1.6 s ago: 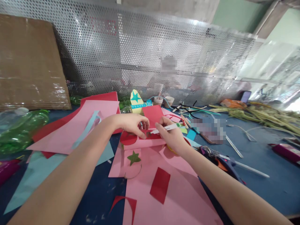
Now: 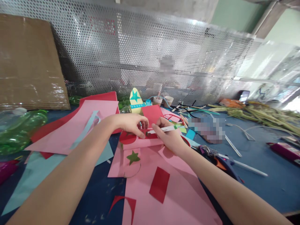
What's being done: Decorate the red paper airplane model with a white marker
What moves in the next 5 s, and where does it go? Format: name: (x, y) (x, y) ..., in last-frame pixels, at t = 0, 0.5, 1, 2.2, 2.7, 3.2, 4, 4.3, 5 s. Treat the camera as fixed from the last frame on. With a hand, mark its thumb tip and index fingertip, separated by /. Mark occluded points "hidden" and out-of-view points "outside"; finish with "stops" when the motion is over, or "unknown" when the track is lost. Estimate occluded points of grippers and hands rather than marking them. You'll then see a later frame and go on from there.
white marker with green end: (162, 129) (162, 130) (164, 129) (163, 130) (163, 130) (163, 130) (181, 116) (174, 121) (168, 124)
left hand: (145, 138)/(146, 131) (144, 139)/(145, 131) (145, 139)/(146, 130) (144, 138)/(146, 130) (145, 138)/(146, 130) (144, 139)/(146, 130) (146, 127)/(145, 123) (149, 116)/(148, 117) (152, 130)/(152, 130)
right hand: (153, 125)/(160, 131) (153, 127)/(159, 132) (155, 126)/(160, 132) (154, 126)/(160, 131) (155, 127)/(161, 132) (155, 127)/(161, 132) (175, 106)/(173, 116) (163, 113)/(168, 124) (159, 122)/(164, 125)

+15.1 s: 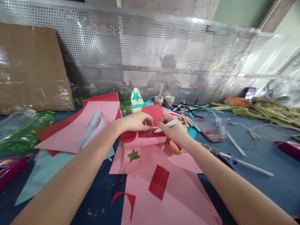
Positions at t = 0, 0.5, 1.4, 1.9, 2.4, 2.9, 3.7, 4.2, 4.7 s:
white marker with green end: (168, 125) (168, 126) (168, 125) (167, 125) (168, 125) (169, 125) (180, 115) (174, 114) (167, 125)
red and pink paper airplane model: (142, 136) (142, 136) (143, 135) (142, 135) (143, 135) (143, 135) (148, 129) (148, 131) (136, 133)
left hand: (152, 129)/(151, 130) (152, 129)/(151, 129) (152, 129)/(151, 130) (152, 129)/(151, 130) (152, 129)/(151, 129) (153, 129)/(151, 130) (157, 141)/(154, 127) (154, 141)/(151, 131) (160, 156)/(155, 141)
right hand: (158, 124)/(164, 126) (158, 125)/(163, 127) (159, 124)/(164, 126) (158, 124)/(163, 127) (158, 124)/(163, 126) (159, 125)/(164, 127) (170, 106)/(173, 115) (171, 105)/(169, 113) (157, 120)/(160, 124)

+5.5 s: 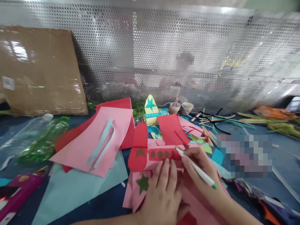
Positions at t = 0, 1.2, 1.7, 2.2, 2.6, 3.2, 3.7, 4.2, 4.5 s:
white marker with green end: (197, 169) (203, 168) (203, 166) (202, 167) (203, 167) (202, 167) (204, 166) stops
right hand: (182, 160)/(184, 158) (186, 153)/(196, 164) (186, 155)/(196, 164) (185, 154)/(196, 164) (185, 153)/(196, 163) (184, 155)/(194, 163) (185, 154)/(196, 163) (186, 152)/(197, 163) (187, 151)/(197, 162)

